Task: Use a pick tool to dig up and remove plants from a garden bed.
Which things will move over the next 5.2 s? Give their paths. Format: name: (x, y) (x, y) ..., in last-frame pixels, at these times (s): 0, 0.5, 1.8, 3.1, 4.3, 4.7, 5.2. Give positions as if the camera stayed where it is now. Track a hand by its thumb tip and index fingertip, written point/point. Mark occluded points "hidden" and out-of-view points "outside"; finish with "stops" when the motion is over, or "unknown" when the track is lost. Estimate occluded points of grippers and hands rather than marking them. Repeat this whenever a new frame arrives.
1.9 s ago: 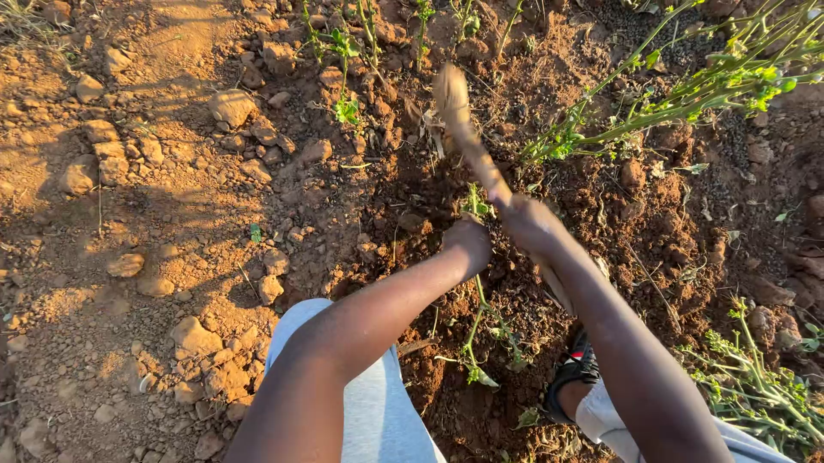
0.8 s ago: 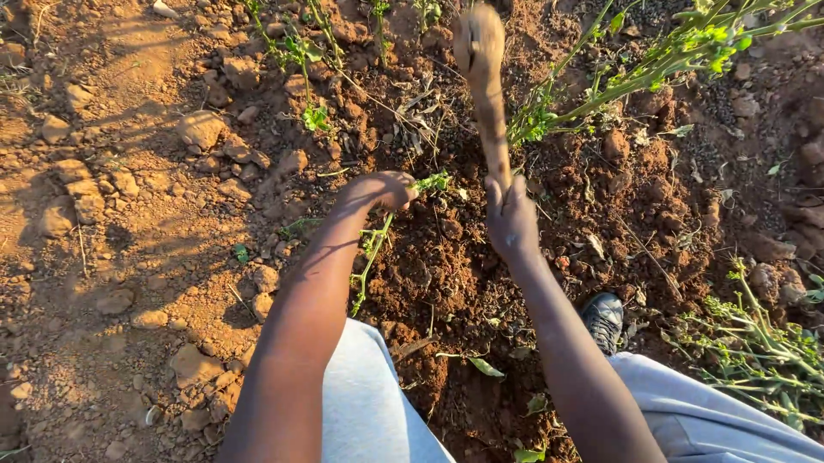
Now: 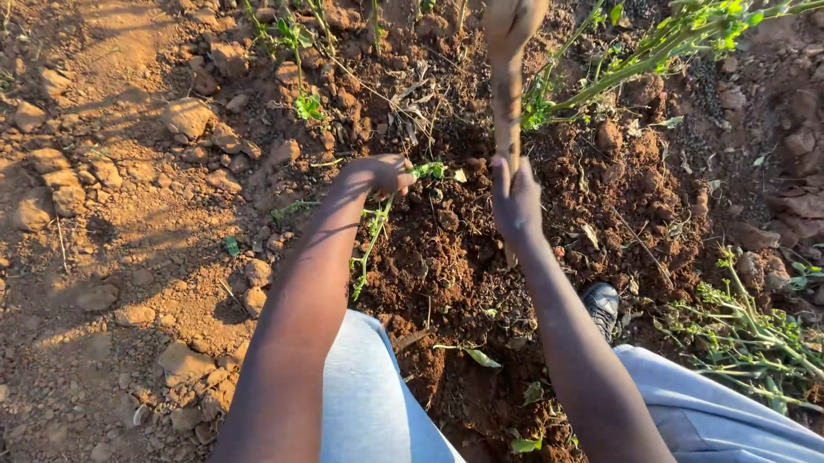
wooden-handled pick tool: (507, 116) (470, 185) (479, 190) (486, 209) (500, 186) (512, 129) (488, 66)
green-stemmed plant with fibrous roots: (391, 195) (382, 196) (381, 197) (376, 188) (399, 192) (429, 176) (416, 170)
left hand: (413, 180)/(410, 181) (404, 181)/(406, 174) (401, 184)/(402, 177) (373, 163)/(382, 174) (394, 181)/(397, 188) (428, 144)/(425, 150) (410, 133)/(412, 138)
right hand: (499, 162)/(501, 175) (473, 209)/(483, 229) (471, 202)/(478, 232) (479, 216)/(490, 245) (501, 210)/(514, 237) (508, 169)/(509, 191) (480, 109)/(485, 117)

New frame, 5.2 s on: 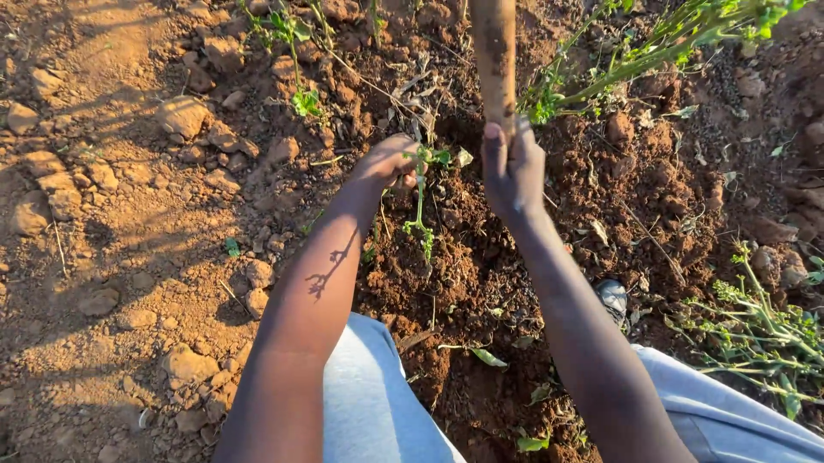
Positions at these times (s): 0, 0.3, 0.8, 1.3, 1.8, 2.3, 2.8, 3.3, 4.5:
wooden-handled pick tool: (498, 84) (470, 173) (547, 128) (470, 236) (488, 207) (490, 233) (477, 224) (515, 188) (435, 228)
green-stemmed plant with fibrous roots: (421, 186) (424, 192) (426, 170) (430, 169) (433, 174) (423, 180) (431, 173) (427, 175) (435, 174)
left hand: (414, 149)/(417, 153) (419, 153)/(419, 157) (417, 149)/(427, 148) (419, 147)/(420, 147) (423, 140)/(423, 147) (423, 150)/(424, 154) (423, 139)/(423, 143) (416, 147)/(422, 147) (429, 134)/(428, 138)
right hand: (490, 131)/(494, 136) (473, 177)/(475, 207) (542, 165)/(528, 192) (466, 249)/(467, 276) (481, 225)/(481, 245) (487, 242)/(498, 274) (470, 239)/(473, 262) (502, 213)/(505, 242) (443, 226)/(451, 226)

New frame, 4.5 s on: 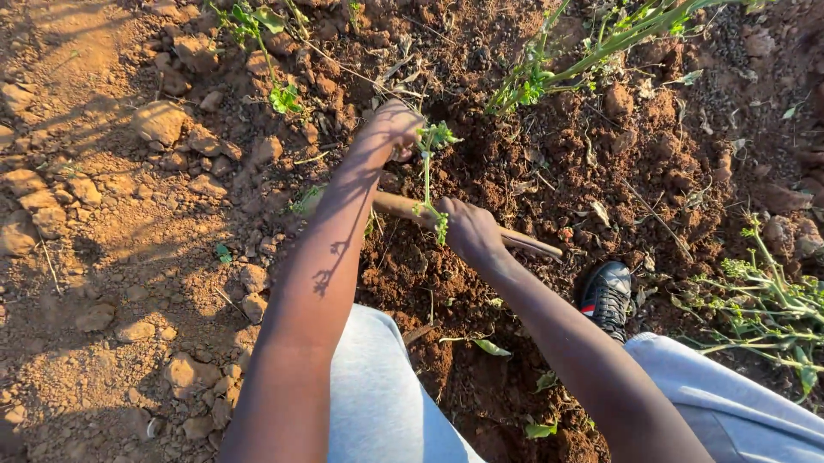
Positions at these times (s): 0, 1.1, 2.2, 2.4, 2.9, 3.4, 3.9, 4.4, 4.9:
wooden-handled pick tool: (431, 216) (458, 212) (573, 62) (477, 128) (469, 171) (478, 194) (478, 211) (455, 168) (481, 192)
green-stemmed plant with fibrous roots: (426, 161) (420, 169) (384, 169) (383, 168) (367, 175) (351, 186) (363, 198) (372, 192) (376, 197)
left hand: (418, 119)/(417, 123) (412, 132)/(411, 132) (391, 131)/(400, 139) (388, 142)/(398, 148) (384, 144)/(388, 152) (372, 148)/(380, 152) (382, 168)/(383, 177) (398, 182)/(390, 186) (403, 188)/(391, 190)
right hand: (440, 214)/(448, 214) (481, 227)/(485, 216) (570, 78)/(545, 111) (481, 155)/(482, 166) (460, 176)/(469, 205) (470, 199)/(478, 223) (474, 218)/(482, 247) (456, 169)/(459, 189) (476, 193)/(477, 219)

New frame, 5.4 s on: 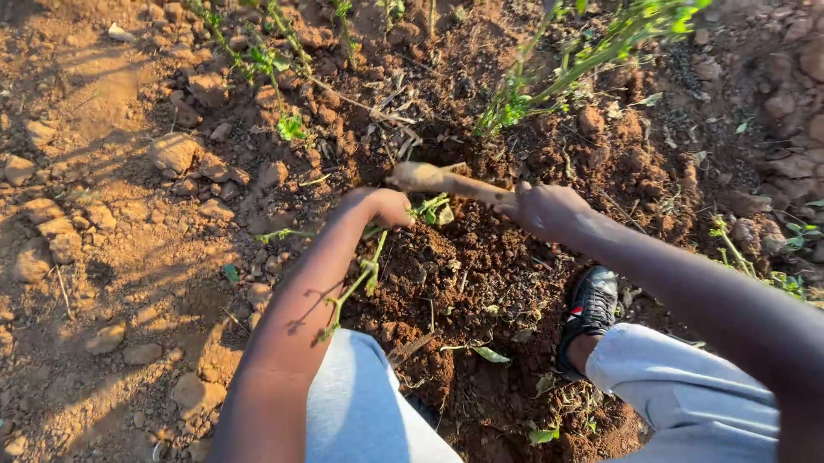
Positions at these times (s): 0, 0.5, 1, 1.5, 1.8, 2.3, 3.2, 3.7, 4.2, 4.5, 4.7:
wooden-handled pick tool: (483, 193) (596, 221) (544, 234) (547, 230) (595, 239) (660, 229) (698, 225) (699, 230) (705, 230) stops
green-stemmed plant with fibrous roots: (386, 231) (404, 236) (406, 243) (386, 246) (431, 256) (540, 205) (581, 200) (555, 217) (557, 219) (545, 211) (553, 210)
left hand: (411, 223)/(397, 225) (427, 226)/(410, 225) (409, 249)/(402, 252) (402, 244)/(391, 247) (446, 256)/(439, 247) (539, 217)/(540, 198) (580, 209)/(594, 174) (533, 229)/(556, 199) (538, 233)/(564, 197) (529, 228)/(551, 194) (535, 230)/(554, 188)
right hand: (504, 206)/(524, 203) (616, 241)/(635, 236) (564, 249)/(580, 240) (562, 240)/(580, 237) (586, 246)/(603, 230) (649, 235)/(670, 228) (692, 238)/(712, 236) (695, 245)/(717, 240) (704, 247)/(723, 238) stops

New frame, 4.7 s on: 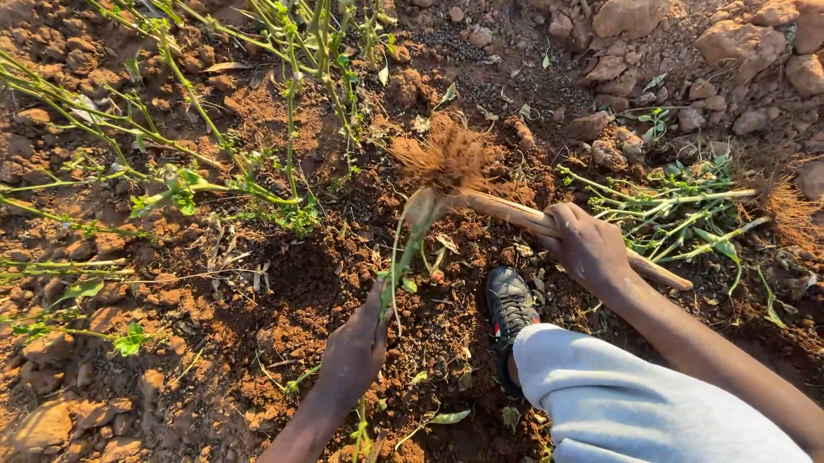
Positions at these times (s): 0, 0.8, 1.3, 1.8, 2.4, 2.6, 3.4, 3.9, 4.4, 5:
wooden-handled pick tool: (530, 220) (523, 227) (530, 224) (528, 230) (527, 227) (525, 233) (518, 233) (511, 231) (513, 240) (518, 246)
green-stemmed plant with fibrous roots: (388, 296) (378, 297) (374, 293) (389, 304) (372, 302) (381, 306) (371, 312) (378, 310) (376, 310) (386, 305)
left hand: (385, 324)/(374, 277) (374, 325)/(372, 285) (377, 318)/(372, 274) (383, 327)/(375, 285) (376, 323)/(371, 285) (378, 314)/(376, 291) (361, 311)/(382, 332) (375, 315)/(376, 326) (376, 318)/(372, 327) (386, 310)/(385, 304)
right hand: (538, 236)/(550, 218) (530, 241)/(544, 222) (534, 242)/(550, 224) (531, 248)/(547, 230) (531, 246)/(543, 227) (530, 248)/(540, 227) (522, 249)/(532, 230) (514, 250)/(528, 232) (515, 254)/(528, 236) (525, 266)/(542, 256)

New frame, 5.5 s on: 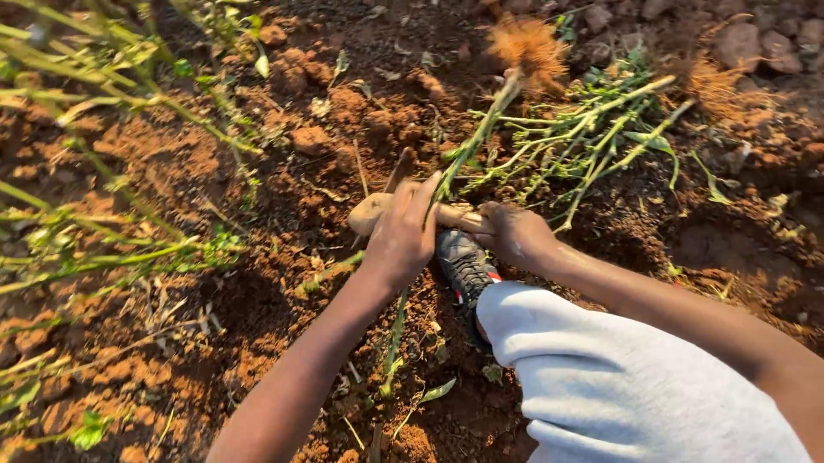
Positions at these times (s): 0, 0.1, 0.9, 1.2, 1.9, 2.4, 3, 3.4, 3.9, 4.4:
wooden-handled pick tool: (461, 220) (472, 223) (467, 171) (457, 157) (340, 281) (274, 359) (241, 343) (324, 315) (349, 254) (369, 227)
green-stemmed plant with fibrous roots: (440, 190) (470, 174) (365, 250) stops
left hand: (436, 208)/(435, 170) (464, 187)/(469, 147) (612, 170)/(619, 133) (513, 233)/(523, 196) (276, 444)/(274, 418) outside outside (227, 461)/(188, 433) (252, 413)/(232, 385) (224, 285)/(220, 286)
right hand: (474, 239)/(490, 223) (474, 238)/(488, 223) (521, 199)/(529, 189) (508, 203)/(497, 193) (377, 293)/(382, 267) (302, 372)/(309, 334) (269, 372)/(288, 329) (347, 334)/(364, 307) (378, 274)/(382, 253) (391, 251)/(401, 237)

